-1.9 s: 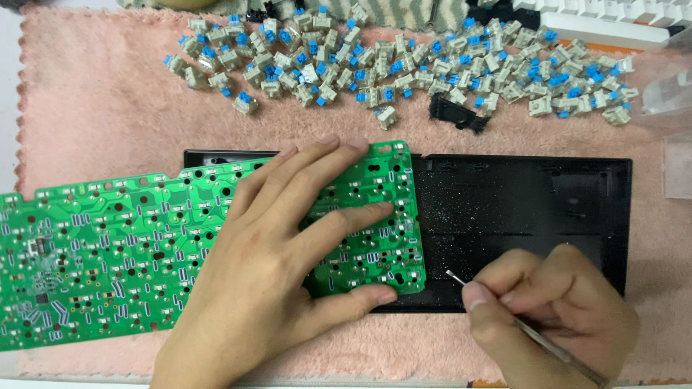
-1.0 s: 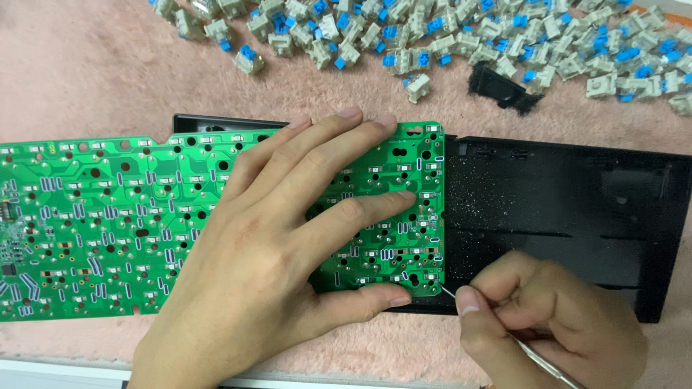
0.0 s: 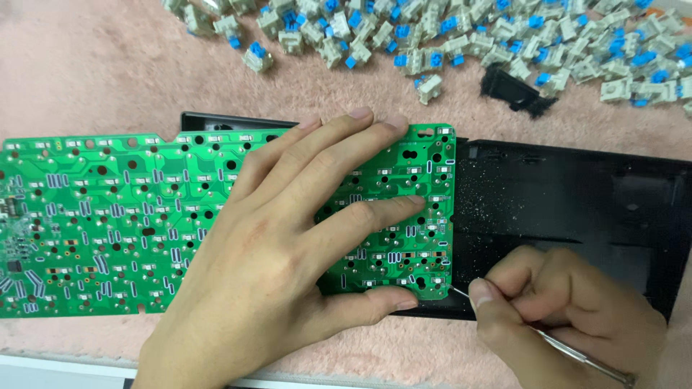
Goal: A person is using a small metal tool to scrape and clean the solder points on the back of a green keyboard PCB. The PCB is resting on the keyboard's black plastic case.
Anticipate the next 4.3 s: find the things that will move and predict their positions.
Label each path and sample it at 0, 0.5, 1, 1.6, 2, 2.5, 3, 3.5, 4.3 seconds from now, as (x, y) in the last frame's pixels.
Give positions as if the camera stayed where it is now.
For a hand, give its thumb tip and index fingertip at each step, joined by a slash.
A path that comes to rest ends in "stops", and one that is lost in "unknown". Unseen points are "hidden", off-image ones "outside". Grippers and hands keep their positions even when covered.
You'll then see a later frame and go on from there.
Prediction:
green keyboard PCB: (189, 224) (170, 230) (138, 256) (169, 262) (69, 338) (267, 261) (578, 345) outside (537, 252)
small metal screwdriver: (541, 335) (546, 334) (562, 318) (520, 337) (576, 319) outside hidden (575, 314) (373, 248)
left hand: (422, 300)/(417, 209) (424, 305)/(417, 207) (413, 274)/(405, 174) (429, 275)/(430, 186) (388, 264)/(361, 21) outside (306, 271)/(323, 183) (291, 358)/(247, 238) (334, 258)/(359, 251)
right hand: (473, 300)/(525, 343) (475, 289)/(539, 344) (502, 296)/(545, 306) (467, 283)/(520, 334) (528, 278)/(591, 323) outside unknown

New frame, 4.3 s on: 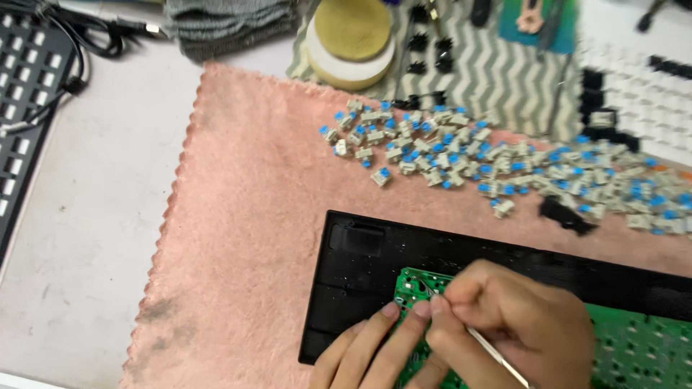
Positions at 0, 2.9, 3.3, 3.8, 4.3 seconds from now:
green keyboard PCB: (611, 357) (546, 312) (588, 359) (561, 315) (512, 268)
small metal screwdriver: (479, 339) outside outside (438, 335) (457, 323)
left hand: (438, 342)/(454, 338) (414, 338)/(424, 299) outside/(447, 356) (393, 333)/(389, 314) (398, 324)/(386, 308)
right hand: (433, 300)/(480, 349) outside (648, 357)/outside (388, 310)/(438, 346) (442, 326)/(464, 365)

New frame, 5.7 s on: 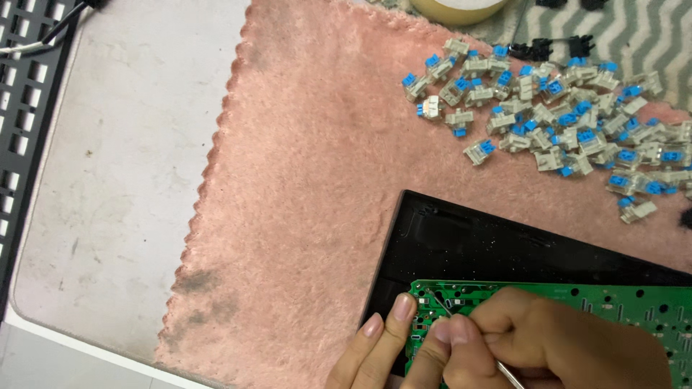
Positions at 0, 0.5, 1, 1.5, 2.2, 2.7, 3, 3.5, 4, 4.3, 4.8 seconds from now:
green keyboard PCB: (638, 322) (636, 313) (659, 330) (661, 337) (662, 342) (668, 343) (666, 338) (653, 328) (655, 327) (657, 328) (652, 337)
right hand: (414, 292)/(434, 329) (434, 299)/(462, 334) (443, 323)/(476, 359) (449, 319)/(476, 359) (448, 321)/(470, 353) (454, 317)/(474, 357) (451, 319)/(478, 352) (448, 324)/(470, 351) (451, 322)/(473, 352) (445, 318)/(471, 353) (450, 315)/(481, 362)

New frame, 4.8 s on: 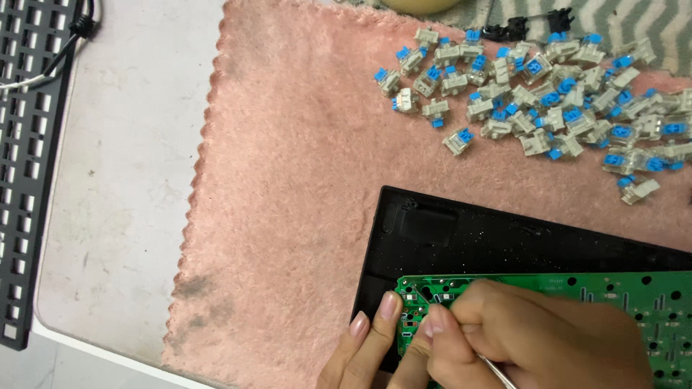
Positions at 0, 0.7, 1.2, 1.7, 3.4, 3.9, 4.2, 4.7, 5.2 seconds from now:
green keyboard PCB: (651, 322) (617, 315) (616, 313) (610, 311) (605, 304) (605, 303) (618, 313) stops
left hand: (439, 325)/(432, 327) (412, 342)/(421, 324) (413, 341)/(422, 329) (409, 345)/(419, 326) (412, 348)/(422, 324) (420, 324)/(422, 325) (427, 331)/(424, 329) (424, 331)/(427, 330) (423, 324)/(425, 328)
right hand: (439, 308)/(474, 355) (422, 327)/(467, 377) (431, 324)/(468, 371) (440, 324)/(454, 352) (430, 325)/(460, 372) unknown

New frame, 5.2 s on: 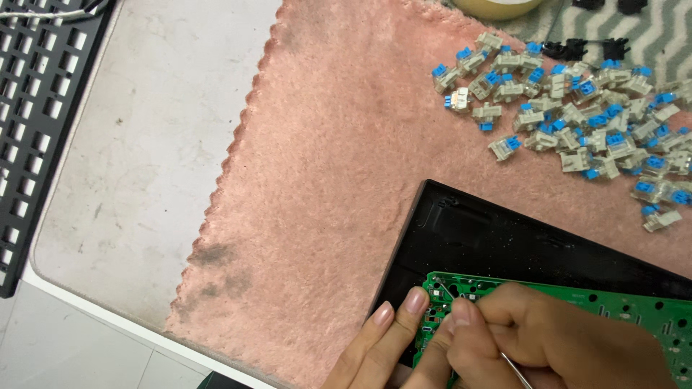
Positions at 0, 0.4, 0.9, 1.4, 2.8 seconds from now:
green keyboard PCB: (662, 326) (653, 323) (655, 323) (655, 325) (684, 342)
right hand: (428, 333)/(448, 375) (426, 306)/(447, 346) (423, 311)/(445, 348) (427, 297)/(449, 334) (454, 306)/(475, 339)

